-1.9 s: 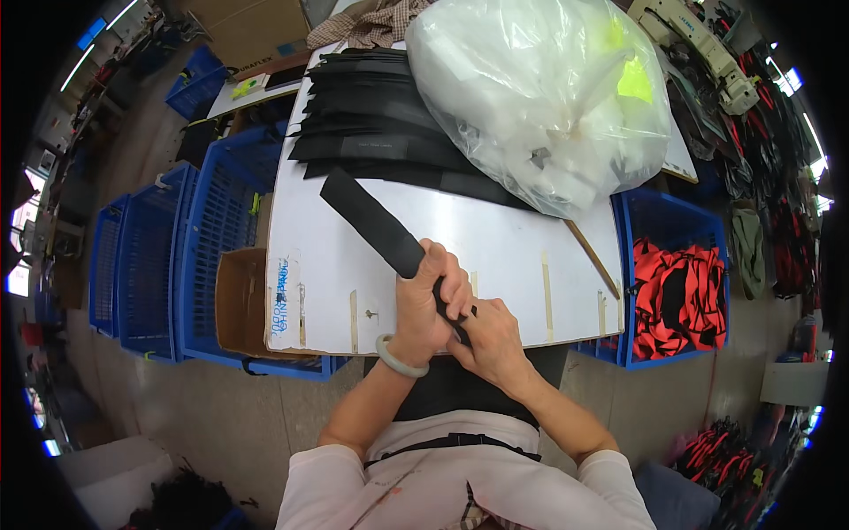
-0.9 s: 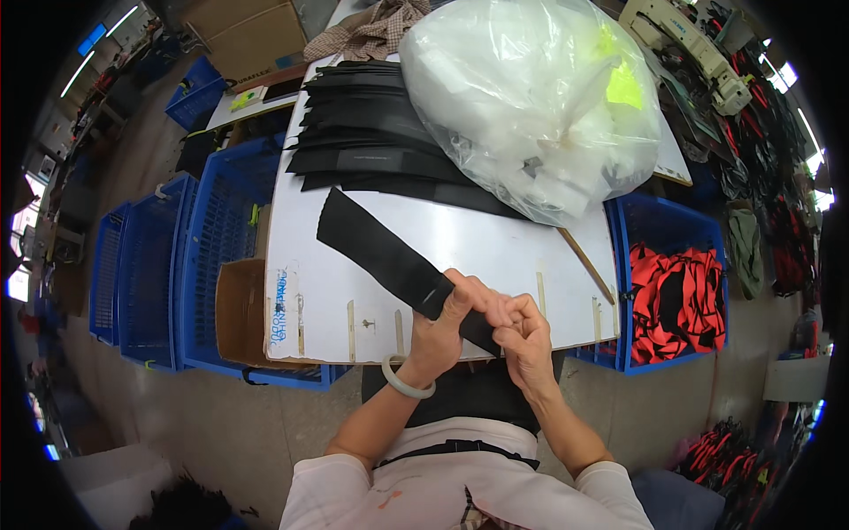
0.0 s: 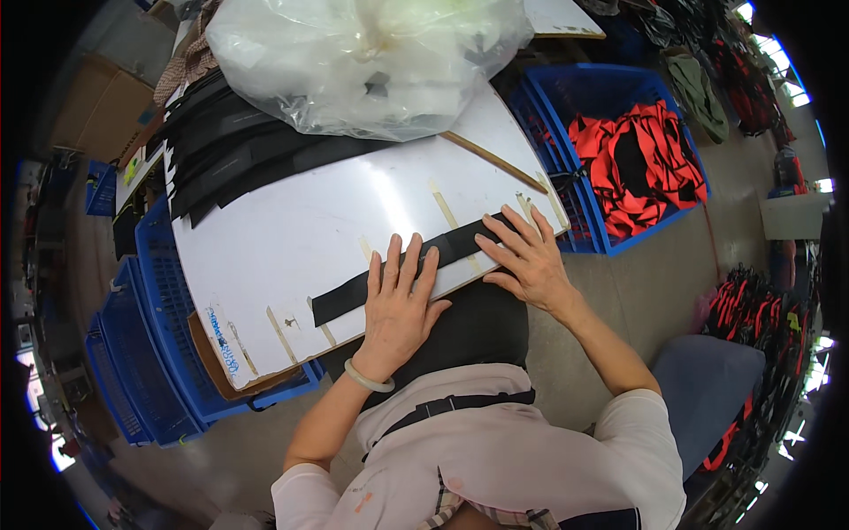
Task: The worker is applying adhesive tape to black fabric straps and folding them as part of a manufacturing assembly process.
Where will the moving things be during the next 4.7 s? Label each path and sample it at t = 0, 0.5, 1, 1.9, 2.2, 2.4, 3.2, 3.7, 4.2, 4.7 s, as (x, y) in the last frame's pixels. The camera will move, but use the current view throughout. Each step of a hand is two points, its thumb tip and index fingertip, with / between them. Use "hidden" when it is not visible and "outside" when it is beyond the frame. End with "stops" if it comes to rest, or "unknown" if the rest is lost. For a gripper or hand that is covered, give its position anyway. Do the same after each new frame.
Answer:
black fabric strap: (414, 262) (429, 269) (426, 271) (424, 271) (420, 272) (421, 274) (430, 271) (437, 265) (440, 264) (435, 269)
left hand: (442, 306)/(436, 251) (450, 309)/(452, 260) (457, 305)/(457, 259) (450, 300)/(457, 260) (452, 298)/(457, 261) (459, 296)/(461, 259) (456, 301)/(457, 264) (449, 303)/(454, 260) (442, 297)/(454, 260) (452, 296)/(460, 261)
right hand: (489, 280)/(481, 241) (494, 272)/(488, 243) (495, 271)/(490, 244) (496, 269)/(491, 245) (497, 268)/(492, 243) (489, 267)/(488, 240) (416, 240)/(423, 225) (505, 238)/(522, 221) (511, 234)/(533, 219) (520, 232)/(540, 217)

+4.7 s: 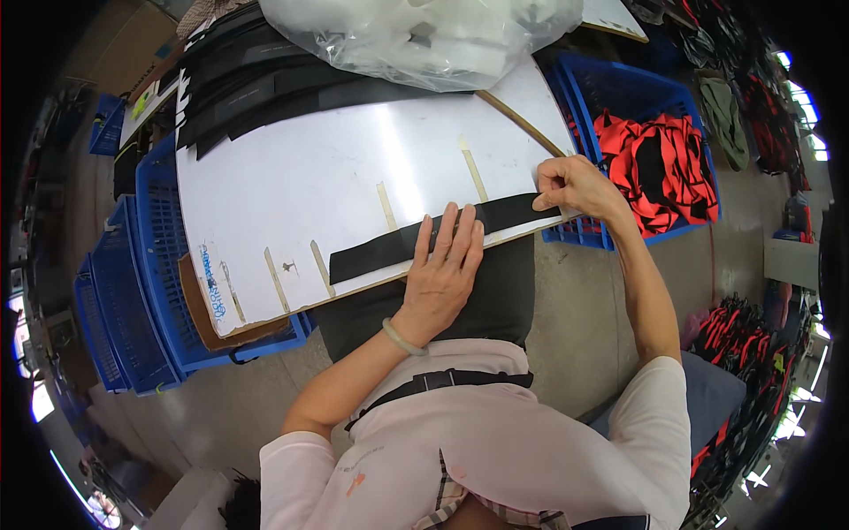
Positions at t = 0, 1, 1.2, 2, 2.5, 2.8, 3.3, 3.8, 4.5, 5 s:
black fabric strap: (448, 231) (445, 228) (444, 230) (449, 222) (442, 238) (269, 233) (241, 250) (253, 233) stops
black fabric strap: (322, 99) (322, 99) (322, 99) (322, 99) (322, 99) (322, 99) (301, 113) (312, 182) (327, 156) (331, 152)
left hand: (461, 262)/(476, 226) (470, 262)/(480, 224) (466, 265)/(479, 225) (460, 259)/(472, 223) (470, 252)/(473, 231) (290, 240)/(286, 225) (261, 245)/(247, 229) (292, 163)/(317, 151) (282, 119)/(318, 127) (283, 112)/(314, 108)
right hand: (539, 208)/(562, 195) (540, 204)/(558, 194) (539, 207)/(556, 198) (537, 206)/(549, 197) (538, 203)/(546, 197) (425, 142)/(433, 130) (263, 108)/(267, 96) (363, 211)/(385, 208) (386, 172)/(394, 157) (371, 196)/(385, 152)

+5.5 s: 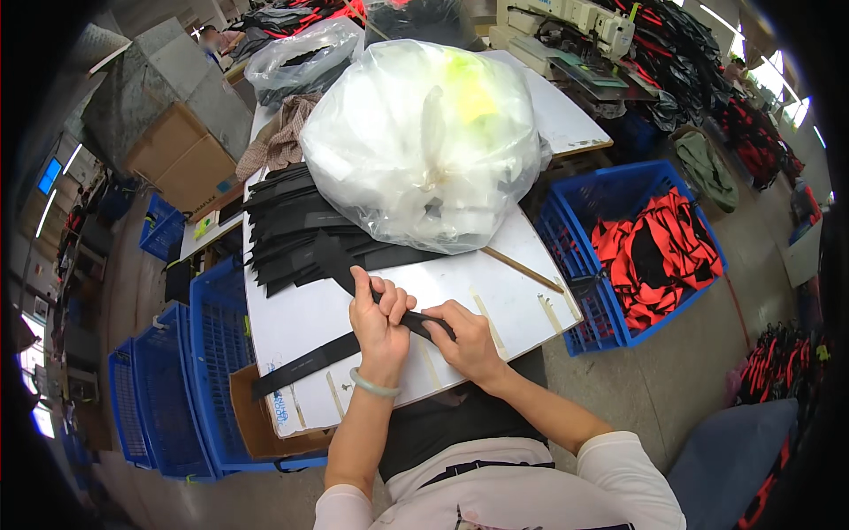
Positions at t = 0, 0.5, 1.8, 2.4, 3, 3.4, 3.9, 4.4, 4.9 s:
black fabric strap: (390, 305) (383, 292) (404, 341) (393, 312) (389, 344) (380, 341) (380, 343) (369, 343) (377, 340)
small translucent white strip: hidden hidden (425, 208) (413, 296) (417, 341) (409, 335) (424, 362) (426, 364) (419, 360)
left hand: (351, 268)/(380, 287) (384, 267)/(406, 291) (409, 313)/(412, 329) (421, 304)/(422, 291) (426, 341)/(432, 337) (412, 335)/(423, 330) (347, 306)/(371, 319) (337, 313)/(366, 320) (340, 310)/(367, 329)
right hand: (425, 334)/(430, 310) (426, 326)/(432, 311) (422, 218)/(430, 220) (436, 320)/(440, 313) (433, 363)/(443, 354) (421, 349)/(425, 337) (435, 369)/(443, 358) (432, 379)/(447, 367) (423, 372)/(425, 362)

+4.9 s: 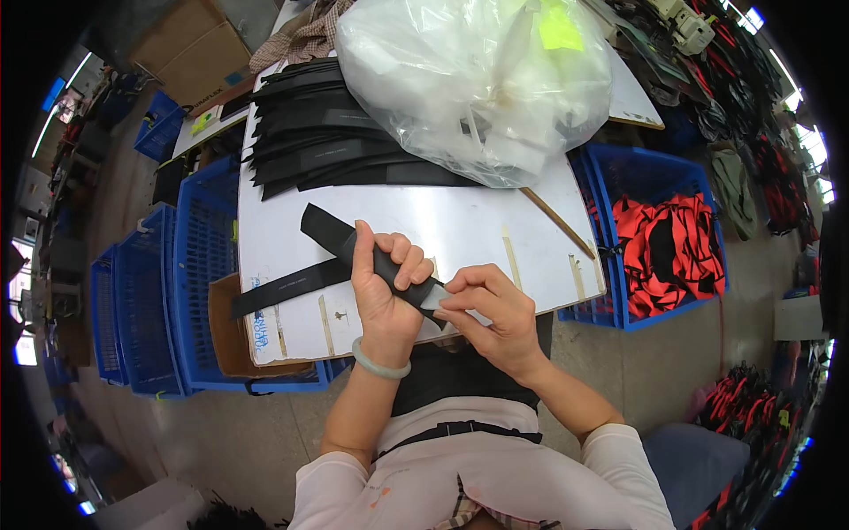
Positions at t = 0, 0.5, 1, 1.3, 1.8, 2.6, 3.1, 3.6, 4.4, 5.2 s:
black fabric strap: (389, 266) (390, 267) (387, 266) (405, 275) (494, 288) (480, 298) stops
left hand: (352, 224)/(382, 252) (350, 223)/(379, 250) (414, 262)/(447, 281) (432, 271)/(479, 255) (495, 351)/(503, 319) (486, 334)/(502, 297) (490, 329)/(511, 296) (491, 326)/(509, 299) (503, 328)/(516, 296) (513, 328)/(519, 295)
right hand: (439, 315)/(445, 303) (424, 334)/(424, 299) (471, 311)/(476, 292) (470, 310)/(472, 302) (522, 291)/(519, 276) (524, 320)/(520, 297) (535, 311)/(523, 295) (534, 311)/(523, 296) (411, 319)/(419, 310) (403, 314)/(413, 305)

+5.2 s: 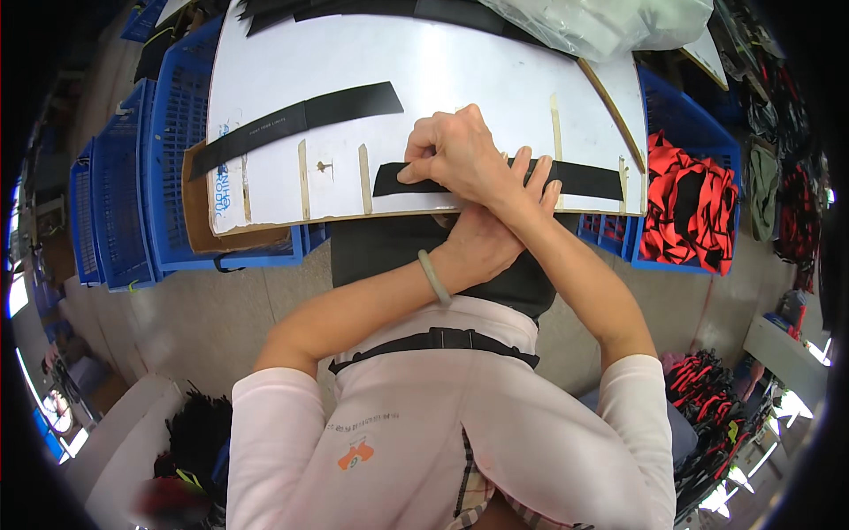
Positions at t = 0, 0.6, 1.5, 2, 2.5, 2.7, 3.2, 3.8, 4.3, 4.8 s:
black fabric strap: (501, 176) (503, 172) (503, 171) (479, 166) (259, 106) (273, 123) (295, 115) (305, 115) (296, 116) (296, 116)
black fabric strap: hidden hidden hidden hidden (412, 6) (412, 6) (412, 6) (431, 31) (449, 54) (415, 76)
left hand: (536, 220)/(553, 183) (531, 225)/(549, 186) (485, 195)/(494, 159) (462, 178)/(458, 171) (243, 130)/(241, 108) (252, 153)/(247, 130) (265, 156)/(263, 130) (282, 151)/(273, 128) (417, 83)/(423, 73) (419, 32)/(439, 41)
right hand: (405, 177)/(420, 166) (390, 178)/(412, 169) (571, 191)/(578, 178) (540, 184)/(558, 178) (366, 90)/(341, 81) (346, 113)/(323, 101) (357, 121)/(344, 105) (450, 56)/(457, 48) (468, 74)/(478, 63) (465, 139)/(485, 147)

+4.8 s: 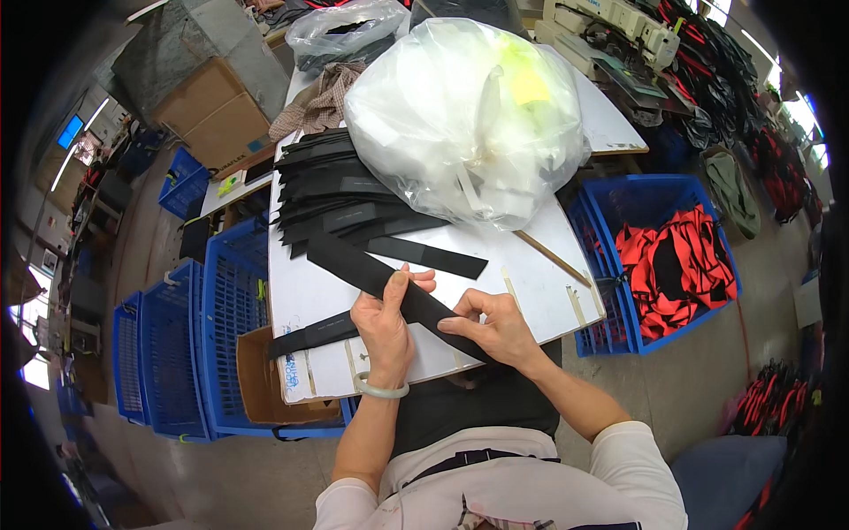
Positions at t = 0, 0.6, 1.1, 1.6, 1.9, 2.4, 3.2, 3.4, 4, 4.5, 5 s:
black fabric strap: (405, 295) (406, 277) (406, 284) (412, 280) (390, 297) (410, 294) (397, 301) (401, 300) (395, 311) (394, 309) (389, 305)
small translucent white strip: hidden hidden hidden hidden hidden (438, 245) (431, 295) (432, 291) (454, 333) (452, 334) (435, 329)
left hand: (398, 273)/(411, 273) (385, 251)/(404, 249) (370, 251)/(404, 275) (382, 254)/(416, 263) (359, 251)/(383, 273) (427, 270)/(428, 271) (433, 288)/(428, 287) (401, 274)/(416, 287) (347, 270)/(382, 287) stops
right hand: (443, 326)/(459, 326) (441, 311)/(452, 288) (446, 315)/(453, 302) (443, 319)/(455, 293) (460, 254)/(471, 244) (459, 253)/(463, 253) (445, 311)/(453, 300) (438, 311)/(448, 305) (447, 337)/(470, 334) (434, 339)/(457, 328) (440, 344)/(453, 334)

